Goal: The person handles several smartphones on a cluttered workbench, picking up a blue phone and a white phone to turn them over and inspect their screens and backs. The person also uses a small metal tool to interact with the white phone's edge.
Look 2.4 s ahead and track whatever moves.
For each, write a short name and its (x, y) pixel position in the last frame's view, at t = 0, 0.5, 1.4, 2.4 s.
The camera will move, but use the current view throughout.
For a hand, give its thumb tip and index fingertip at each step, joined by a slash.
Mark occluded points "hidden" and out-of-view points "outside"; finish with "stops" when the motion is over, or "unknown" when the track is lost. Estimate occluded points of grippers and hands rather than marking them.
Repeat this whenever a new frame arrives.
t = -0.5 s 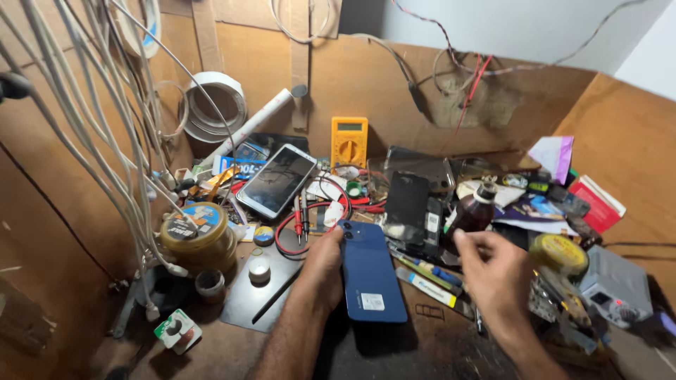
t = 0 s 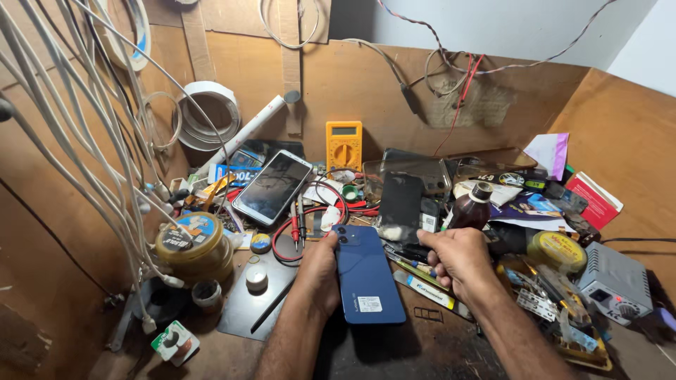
blue smartphone: (368, 274) (365, 275) (360, 287) (345, 294)
black phone screen panel: (400, 206) (400, 204) (414, 201) (411, 202)
left hand: (335, 232)/(356, 233) (332, 234)/(356, 235) (332, 229)/(382, 243) (333, 235)/(380, 259)
right hand: (421, 234)/(427, 250) (421, 230)/(426, 241) (405, 236)/(406, 236) (399, 244)/(398, 243)

